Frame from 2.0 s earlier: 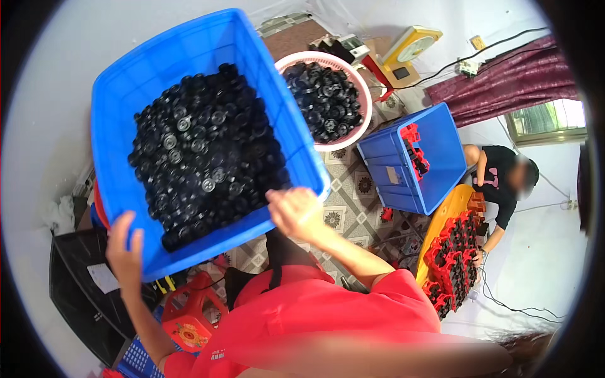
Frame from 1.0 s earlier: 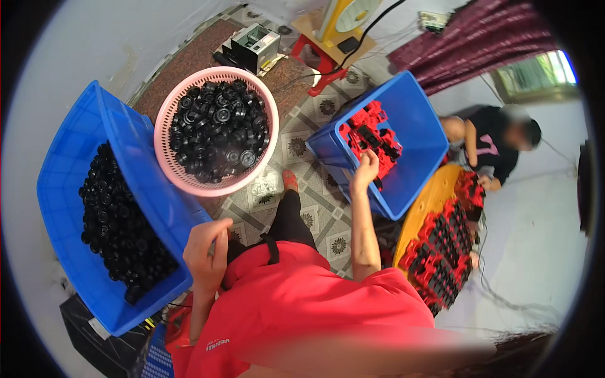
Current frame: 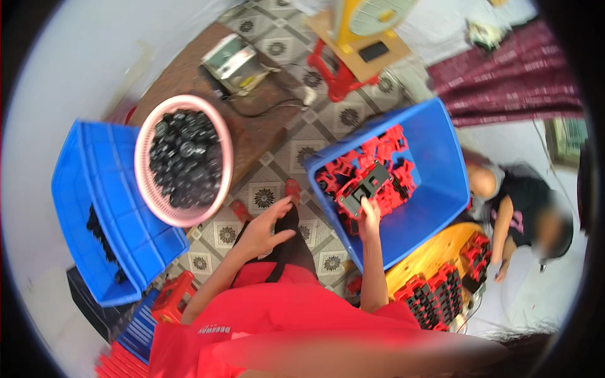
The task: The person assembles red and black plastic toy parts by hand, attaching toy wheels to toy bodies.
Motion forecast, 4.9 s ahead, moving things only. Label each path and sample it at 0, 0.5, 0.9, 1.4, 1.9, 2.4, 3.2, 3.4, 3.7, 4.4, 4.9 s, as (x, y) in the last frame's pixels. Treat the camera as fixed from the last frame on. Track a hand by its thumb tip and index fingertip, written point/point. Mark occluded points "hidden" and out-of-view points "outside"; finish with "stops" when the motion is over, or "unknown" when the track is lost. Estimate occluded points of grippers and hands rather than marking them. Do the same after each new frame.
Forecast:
red and black toy car body: (364, 188) (169, 218) (162, 229) (174, 213) (200, 220) (184, 230) (143, 215) (141, 208) (146, 198) (152, 222) (171, 256)
black toy wheel: hidden hidden hidden (171, 178) (193, 206) (185, 220) (132, 200) (132, 191) (142, 180) (147, 208) (169, 237)
black toy wheel: hidden hidden hidden hidden hidden hidden hidden (178, 159) (163, 199) (179, 222) (184, 269)
left hand: (292, 233)/(288, 201) (179, 238)/(154, 220) (141, 238)/(145, 213) (150, 199)/(159, 188) (169, 205)/(176, 186) (180, 228)/(168, 211) (130, 209)/(128, 202) (127, 200)/(127, 198) (137, 188)/(125, 192) (163, 234)/(131, 220) (158, 264)/(166, 226)
right hand: (365, 196)/(361, 191) (204, 191)/(201, 209) (211, 146)/(211, 136) (173, 174)/(167, 162) (191, 209)/(185, 185) (184, 225)/(173, 187) (204, 146)/(194, 141) (180, 162)/(174, 152) (163, 200)/(159, 189) (171, 226)/(162, 199) (189, 158)/(178, 156)

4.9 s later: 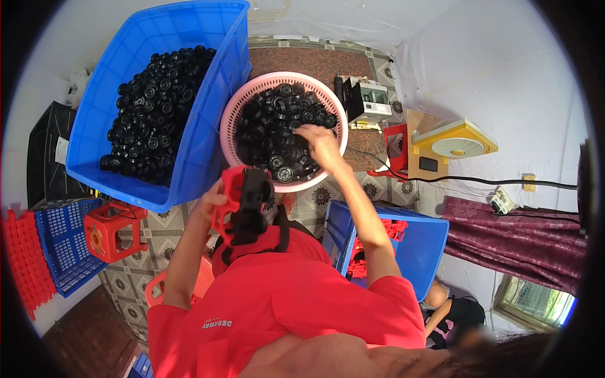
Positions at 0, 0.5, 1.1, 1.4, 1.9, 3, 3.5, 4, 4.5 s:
red and black toy car body: (242, 204) (260, 178) (261, 199) (259, 188) (260, 151) (20, 185) hidden hidden hidden
red and black toy car body: hidden hidden hidden hidden hidden hidden hidden (350, 223) (374, 236)
black toy wheel: hidden (282, 157) (275, 191) (266, 169) (264, 130) hidden hidden hidden hidden
left hand: (226, 202)/(253, 174) (263, 165)/(250, 147) (271, 196)/(258, 169) (264, 176)/(251, 161) (260, 136)/(241, 127) (18, 175)/(18, 177) (258, 130)/(289, 107) (315, 244)/(321, 232) (339, 237)/(342, 223)
right hand: (306, 139)/(298, 129) (294, 159)/(292, 145) (279, 192)/(273, 163) (300, 127)/(311, 107) (291, 160)/(290, 146) (257, 184)/(254, 171) (307, 207)/(308, 202) (340, 216)/(359, 216) (375, 248)/(369, 245)

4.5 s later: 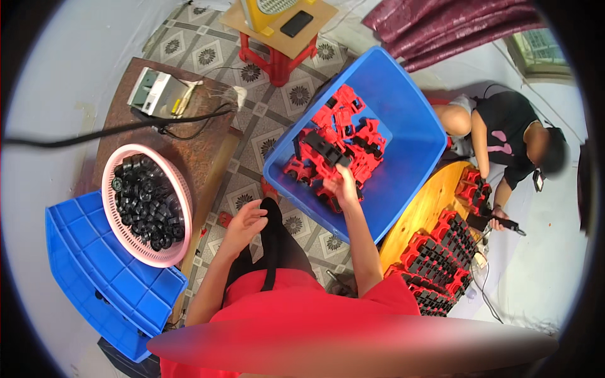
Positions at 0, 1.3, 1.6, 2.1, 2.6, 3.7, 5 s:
red and black toy car body: (323, 154) (146, 264) (149, 258) (166, 260) (146, 261) (145, 267) (148, 276)
black toy wheel: hidden (129, 252) (139, 247) (163, 245) (135, 248) (134, 257) hidden
left hand: (265, 223)/(260, 201) (137, 261)/(135, 248) (145, 254)/(137, 243) (159, 254)/(151, 245) (136, 255)/(133, 248) (155, 276)/(134, 258) (137, 274)/(131, 264)
right hand: (335, 166)/(332, 164) (129, 247)/(120, 237) (140, 245)/(135, 238) (161, 244)/(146, 231) (137, 181)/(142, 170) (157, 266)/(145, 243) (128, 234)/(122, 227)

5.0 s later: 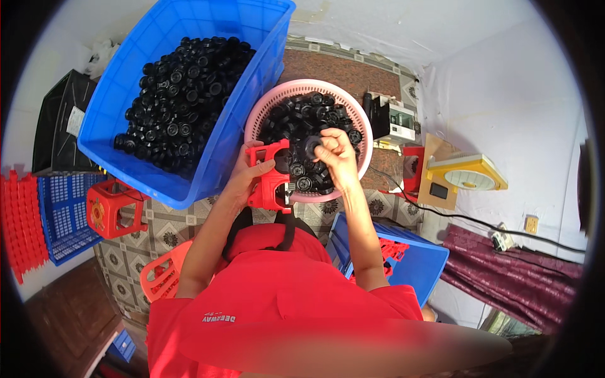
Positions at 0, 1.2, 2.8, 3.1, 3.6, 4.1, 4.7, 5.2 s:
red and black toy car body: (269, 175) (266, 165) (164, 128) (42, 142) hidden hidden hidden hidden
red and black toy car body: hidden hidden hidden hidden hidden (356, 245) (370, 246) (333, 247)
black toy wheel: (313, 147) (276, 148) (178, 121) hidden hidden hidden hidden hidden
black toy wheel: hidden (318, 142) (195, 162) hidden hidden hidden hidden hidden
left hand: (273, 162)/(263, 143) (272, 151)/(256, 140) (190, 166)/(134, 111) (38, 135)/(36, 137) (133, 134)/(138, 116) (328, 239)/(333, 226) (342, 256)/(346, 246) (351, 245)/(352, 228)
right hand: (317, 147)/(321, 138) (310, 145)/(317, 136) (203, 182)/(225, 89) (235, 166)/(229, 145) (354, 221)/(347, 217) (355, 241)/(363, 244) (363, 247)/(372, 253) (330, 259)/(327, 241)

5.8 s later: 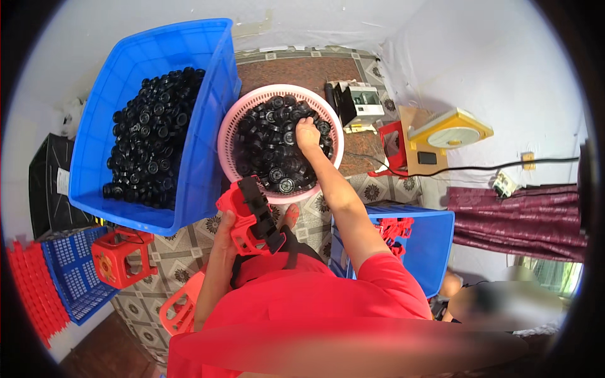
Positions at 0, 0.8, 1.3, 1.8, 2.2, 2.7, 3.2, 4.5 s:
red and black toy car body: (251, 217) (264, 198) (258, 220) (239, 186) (251, 176) (252, 190) (249, 234) (260, 206)
black toy wheel: hidden (278, 184) (267, 207) (245, 165) (262, 158) (260, 171) hidden hidden
black toy wheel: hidden hidden hidden (289, 138) (271, 189) (274, 203) hidden hidden
left hand: (231, 211)/(249, 195) (272, 193)/(244, 168) (260, 214)/(243, 193) (242, 174)/(231, 165) (257, 165)/(233, 153) (269, 201)/(241, 168) (221, 196)/(257, 190) (262, 199)/(248, 182)
right hand: (299, 127)/(303, 123) (281, 185)/(284, 174) (272, 200)/(266, 181) (292, 141)/(295, 133) (275, 188)/(280, 179) (275, 200)/(266, 177) (281, 241)/(252, 230) (272, 192)/(269, 175)

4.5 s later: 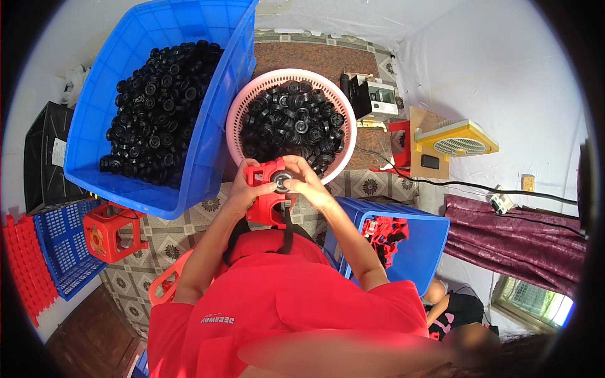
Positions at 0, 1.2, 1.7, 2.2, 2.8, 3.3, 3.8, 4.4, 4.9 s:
red and black toy car body: (269, 193) (273, 157) (258, 161) (21, 188) hidden hidden hidden hidden hidden
red and black toy car body: hidden hidden hidden hidden hidden (376, 229) (377, 236) (277, 204) (253, 191)
black toy wheel: (282, 180) (283, 140) (271, 149) hidden hidden hidden hidden hidden hidden
black toy wheel: hidden (294, 171) (285, 188) hidden hidden hidden hidden hidden hidden
left hand: (274, 186)/(260, 166) (277, 145)/(257, 136) (276, 191)/(208, 136) (18, 190)/(29, 208) (253, 234)/(266, 214) (318, 242)/(319, 235) (338, 244)/(341, 233) (278, 200)/(272, 176) (248, 175)/(242, 154)
right hand: (285, 181)/(283, 162) (300, 172)/(301, 161) (287, 188)/(284, 140) (243, 172)/(238, 156) (368, 223)/(365, 221) (362, 226)/(376, 230) (374, 239)/(385, 245) (308, 198)/(306, 200) (311, 134)/(319, 125)

